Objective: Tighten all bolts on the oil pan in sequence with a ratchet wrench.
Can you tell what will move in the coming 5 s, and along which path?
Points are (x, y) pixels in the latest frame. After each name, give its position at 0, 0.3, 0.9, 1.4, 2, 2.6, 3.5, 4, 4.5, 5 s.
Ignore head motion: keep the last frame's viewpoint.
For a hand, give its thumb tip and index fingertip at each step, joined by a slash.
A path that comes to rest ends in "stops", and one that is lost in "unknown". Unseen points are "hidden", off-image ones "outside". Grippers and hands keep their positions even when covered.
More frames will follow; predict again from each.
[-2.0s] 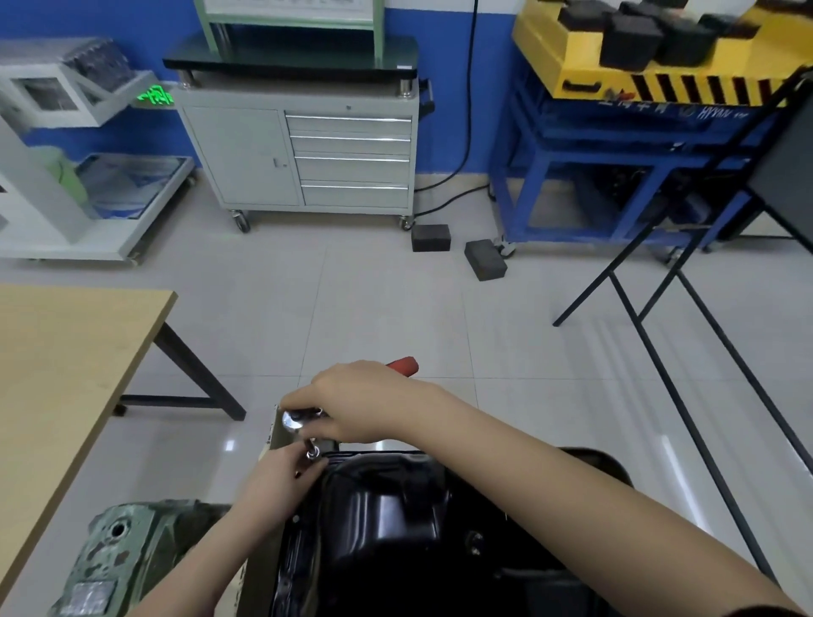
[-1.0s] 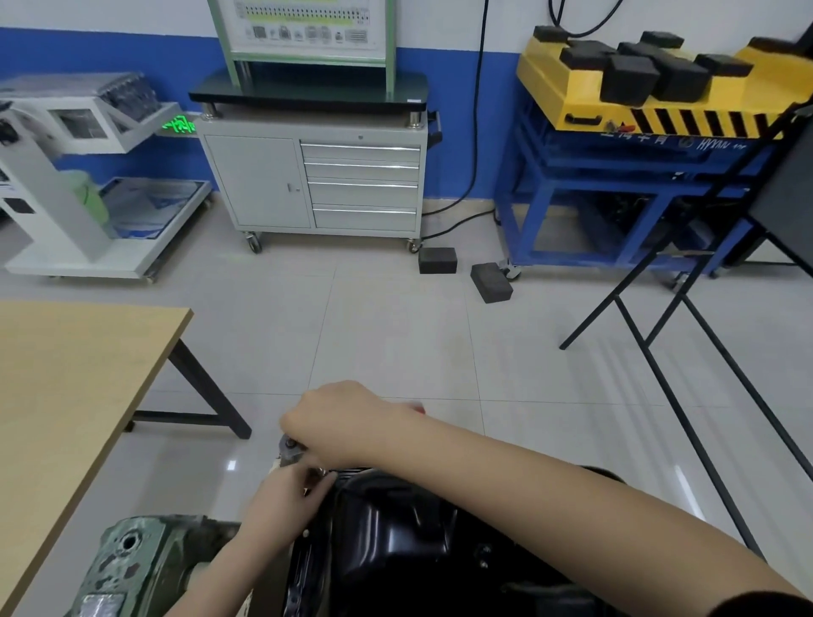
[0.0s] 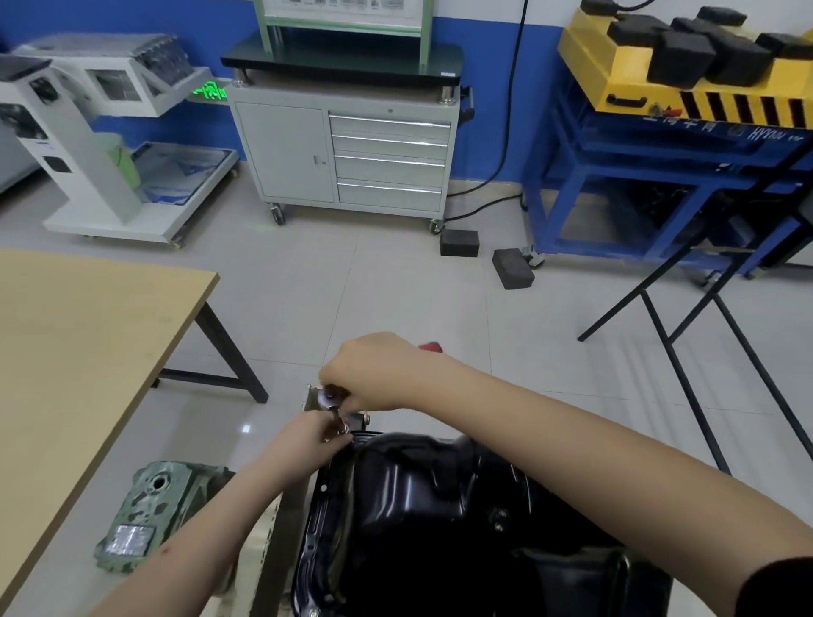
red-handled ratchet wrench: (333, 397) (337, 390) (333, 390) (339, 381) (334, 386) (375, 430) (327, 396) stops
right hand: (332, 395)/(334, 386) (337, 390)/(332, 385) (327, 393)/(322, 378) (332, 392)/(329, 378) (317, 397)/(330, 372) (312, 406)/(337, 386) (311, 409)/(329, 386) (313, 405)/(316, 390) (326, 408)/(329, 395) (321, 404)/(327, 386)

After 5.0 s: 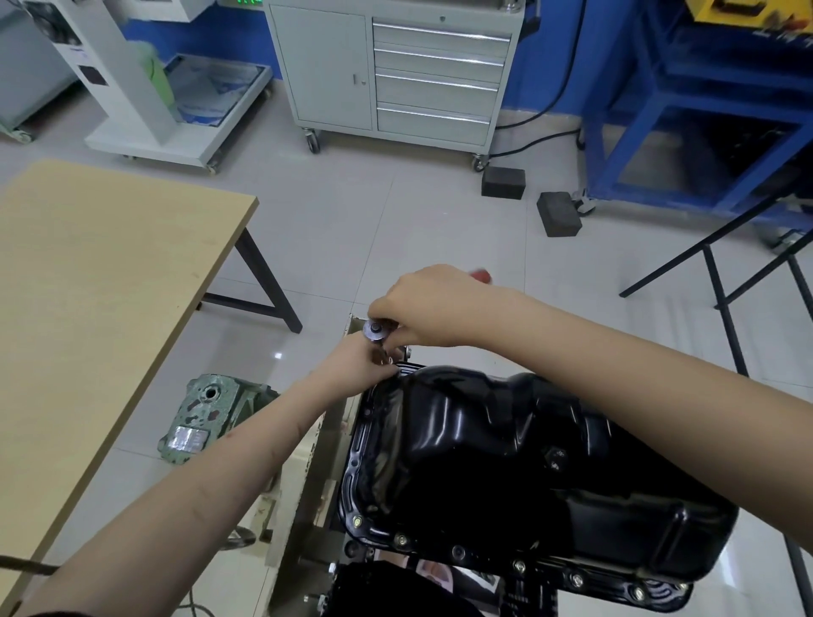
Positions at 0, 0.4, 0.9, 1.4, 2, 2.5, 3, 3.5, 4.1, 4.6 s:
red-handled ratchet wrench: (379, 328) (391, 321) (388, 326) (389, 321) (387, 323) (409, 323) (438, 334) (419, 342) (430, 326) (463, 284)
left hand: (391, 364)/(399, 364) (393, 364)/(384, 368) (391, 364)/(386, 369) (395, 361)/(382, 368) (399, 359)/(385, 357) (380, 344)/(387, 346) (445, 283)/(414, 326) (430, 274)/(404, 307) (391, 374)/(398, 356) (431, 347)/(433, 353)
right hand: (374, 329)/(379, 312) (387, 326)/(383, 316) (387, 327)/(378, 317) (382, 327)/(380, 314) (363, 331)/(396, 325) (409, 321)/(451, 341) (427, 337)/(463, 364) (412, 336)/(441, 372) (434, 338)/(456, 359) (473, 294)/(500, 313)

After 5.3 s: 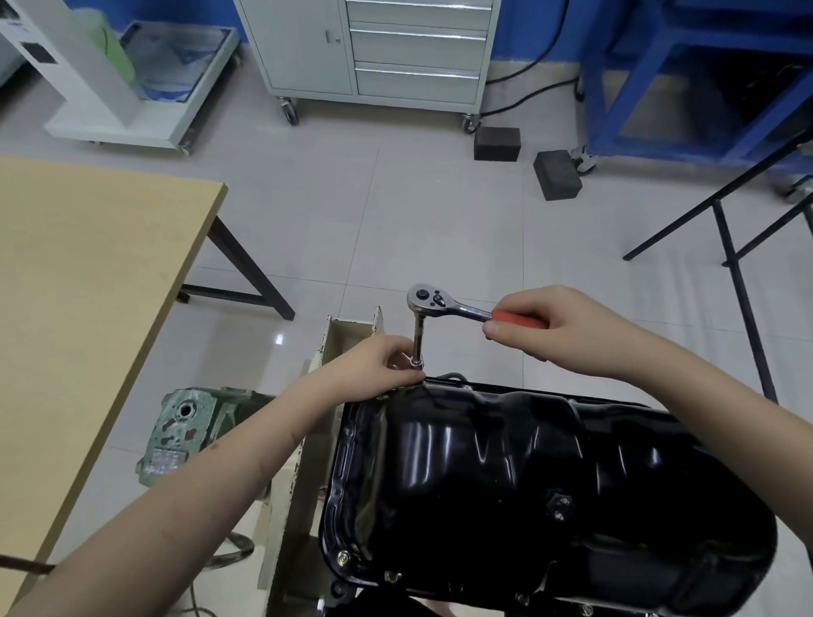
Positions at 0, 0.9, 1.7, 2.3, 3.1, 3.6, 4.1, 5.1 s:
red-handled ratchet wrench: (462, 310) (440, 328) (462, 321) (455, 328) (431, 310) (438, 318) (441, 301) (425, 310)
left hand: (424, 373)/(423, 372) (410, 380)/(416, 380) (404, 378)/(409, 373) (410, 381)/(417, 377) (435, 366)/(439, 358) (430, 352)/(415, 373) (437, 347)/(419, 362) (425, 350)/(411, 368)
right hand: (480, 323)/(510, 345) (416, 345)/(410, 312) (443, 336)/(439, 329) (435, 341)/(432, 332) (406, 323)/(428, 314) (406, 335)/(443, 321) (421, 322)/(443, 296) (413, 326)/(412, 309)

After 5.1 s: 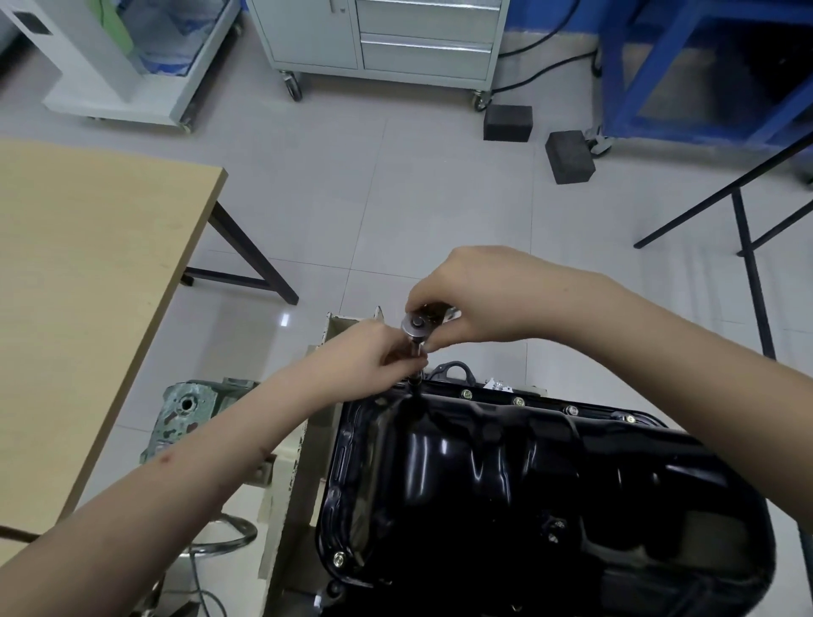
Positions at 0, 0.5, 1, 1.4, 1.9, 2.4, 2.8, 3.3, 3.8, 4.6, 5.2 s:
red-handled ratchet wrench: (424, 321) (433, 310) (440, 305) (442, 302) (427, 331) (430, 321) (425, 315) (431, 315) (430, 309) (432, 347) (439, 327)
left hand: (424, 359)/(409, 376) (431, 350)/(415, 358) (436, 347)/(417, 368) (435, 344)/(414, 363) (433, 355)/(415, 369) (427, 351)/(404, 369) (418, 384)/(414, 380) (428, 381)/(403, 381) (430, 367)/(418, 359) (432, 365)/(422, 364) (438, 359)/(412, 360)
right hand: (410, 341)/(411, 321) (420, 331)/(425, 317) (427, 330)/(435, 314) (433, 319)/(432, 308) (417, 340)/(415, 325) (419, 338)/(417, 316) (401, 333)/(432, 300) (410, 343)/(439, 306) (402, 328)/(435, 300) (423, 356)/(413, 341) (420, 343)/(436, 317)

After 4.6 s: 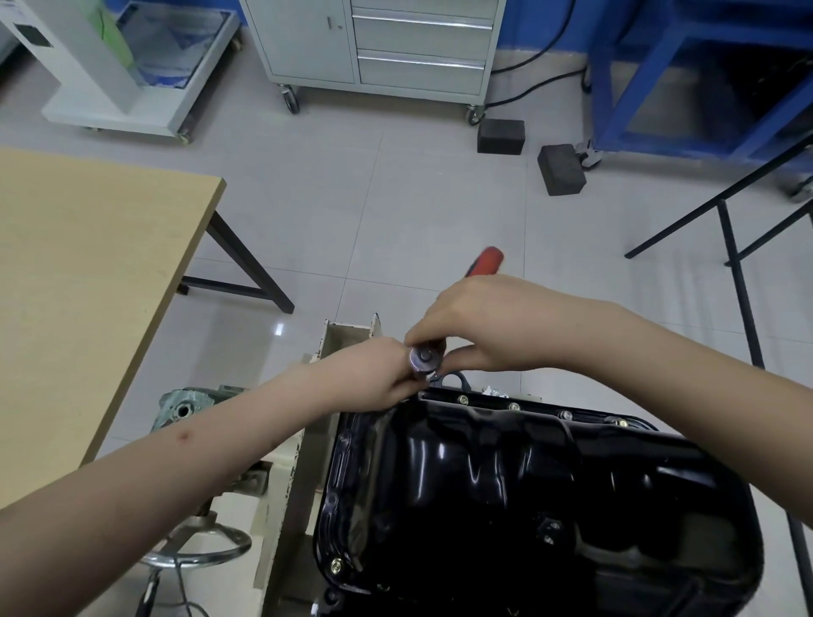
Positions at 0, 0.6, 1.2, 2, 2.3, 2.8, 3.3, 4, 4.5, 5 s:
red-handled ratchet wrench: (429, 352) (436, 333) (427, 341) (457, 389) (421, 341) (423, 343) (427, 340) (463, 390) (427, 345) (436, 344)
left hand: (429, 370)/(420, 369) (435, 364)/(409, 365) (425, 362)/(410, 369) (426, 355)/(400, 363) (423, 361)/(401, 370) (423, 367)/(408, 374) (425, 367)/(411, 371) (417, 363)/(394, 382) (411, 364)/(402, 378) (424, 368)/(420, 364)
right hand: (421, 360)/(411, 346) (418, 348)/(433, 323) (413, 354)/(414, 338) (392, 342)/(434, 340) (407, 349)/(407, 323) (409, 357)/(421, 336) (410, 355)/(419, 330) (393, 364)/(448, 353) (394, 361)/(432, 343) (418, 362)/(414, 328)

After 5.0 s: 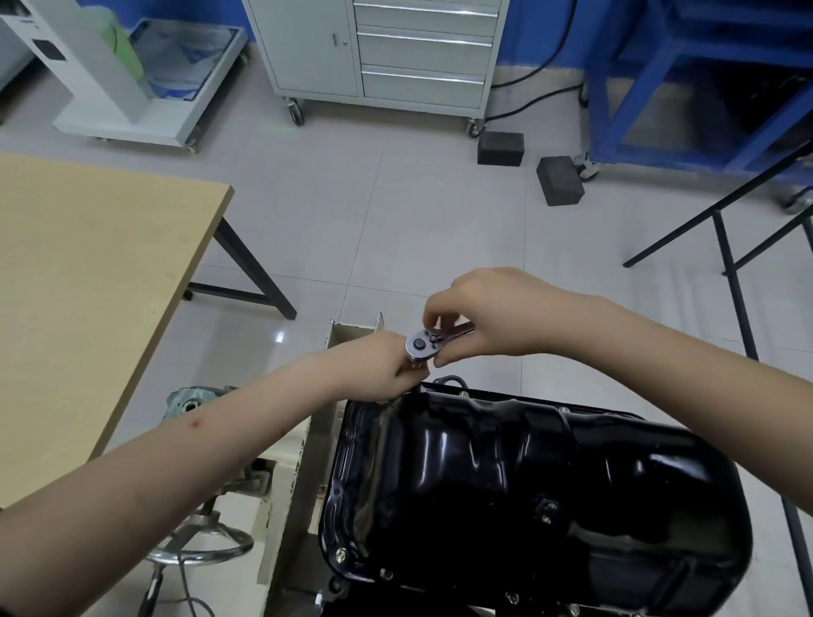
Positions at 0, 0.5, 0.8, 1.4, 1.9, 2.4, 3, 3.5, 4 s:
left hand: (427, 362)/(423, 359) (430, 358)/(407, 367) (431, 351)/(402, 367) (429, 356)/(411, 369) stops
right hand: (421, 353)/(418, 322) (430, 337)/(404, 327) (418, 344)/(445, 332) (415, 347)/(440, 342) (407, 354)/(415, 340) (403, 348)/(424, 337) (415, 344)/(411, 332) (415, 346)/(426, 343) (406, 349)/(429, 321)

